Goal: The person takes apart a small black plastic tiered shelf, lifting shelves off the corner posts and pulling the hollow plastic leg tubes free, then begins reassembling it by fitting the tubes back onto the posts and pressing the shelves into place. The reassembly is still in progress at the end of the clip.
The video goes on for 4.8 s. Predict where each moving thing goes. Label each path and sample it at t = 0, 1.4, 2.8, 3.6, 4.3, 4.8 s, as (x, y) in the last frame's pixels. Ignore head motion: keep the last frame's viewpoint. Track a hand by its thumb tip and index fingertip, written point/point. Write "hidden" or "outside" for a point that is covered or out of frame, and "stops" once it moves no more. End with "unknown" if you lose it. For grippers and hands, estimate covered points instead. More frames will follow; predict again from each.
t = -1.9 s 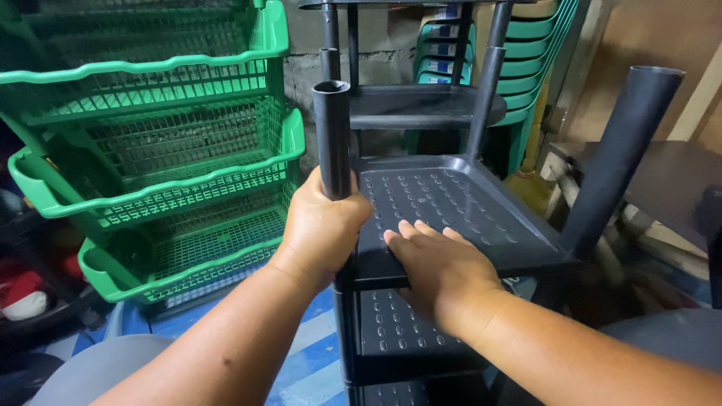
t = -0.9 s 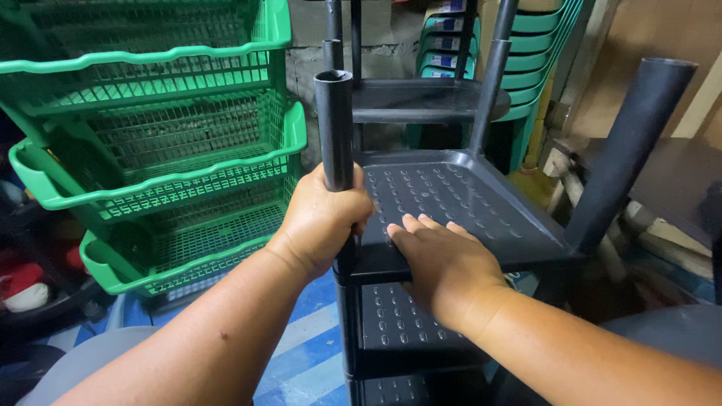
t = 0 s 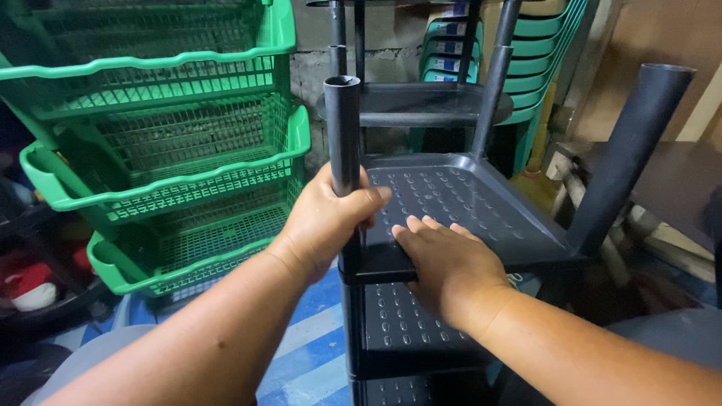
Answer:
left hand: (387, 192)/(367, 188) (376, 112)/(365, 119) (374, 112)/(361, 119) (376, 114)/(363, 118) (366, 128)/(351, 124) (377, 149)/(359, 140)

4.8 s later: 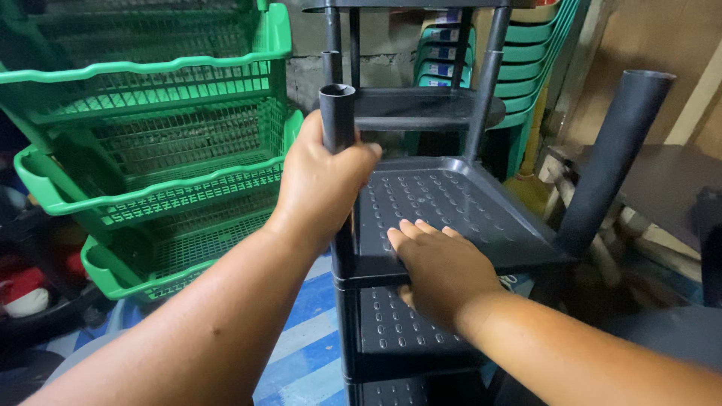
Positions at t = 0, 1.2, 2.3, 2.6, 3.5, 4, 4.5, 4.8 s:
black plastic leg tube: (341, 176) (329, 192) (323, 195) (316, 196) (310, 196) (308, 196) (314, 193) (318, 193)
left hand: (373, 155)/(356, 146) (372, 304)/(376, 286) (372, 305)/(377, 286) (373, 308)/(375, 285) stops
right hand: (404, 290)/(393, 228) (320, 207)/(332, 181) (309, 201)/(322, 184) (313, 205)/(323, 181) (312, 210)/(322, 184) (295, 194)/(315, 182) (307, 209)/(323, 187) (301, 200)/(318, 186)

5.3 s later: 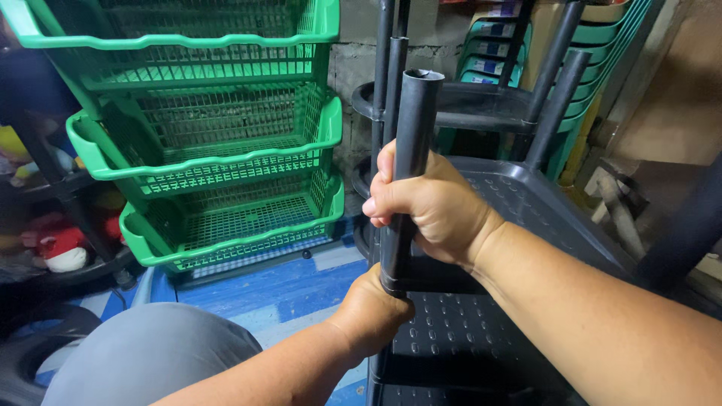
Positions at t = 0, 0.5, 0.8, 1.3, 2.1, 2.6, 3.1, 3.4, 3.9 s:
black plastic leg tube: (407, 179) (411, 178) (415, 179) (436, 183) (436, 185) (430, 185) (405, 169) stops
black plastic tiered shelf: (494, 264) (493, 263) (494, 263) (474, 250) (475, 252) (477, 254) (471, 252) (458, 249) (458, 247)
left hand: (409, 308)/(419, 283) (412, 297)/(411, 279) (429, 296)/(419, 278) (447, 299)/(437, 281) (433, 314)/(432, 295) (429, 304)/(431, 282) (409, 288)/(411, 271) (387, 284)/(389, 262) (408, 277)/(366, 227)
right hand: (371, 203)/(387, 176) (367, 186)/(385, 176) (376, 199)/(392, 177) (391, 179)/(399, 178) (399, 196)/(412, 183) (386, 178)/(397, 176) (438, 252)/(436, 203) (456, 289)/(455, 218) (451, 283)/(457, 216)

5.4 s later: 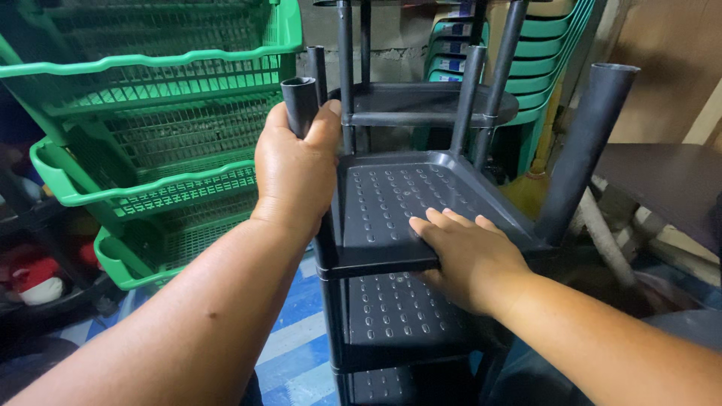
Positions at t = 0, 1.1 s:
left hand: (339, 105)/(332, 118) (355, 164)/(344, 165)
right hand: (424, 275)/(415, 217) (402, 289)/(403, 218)

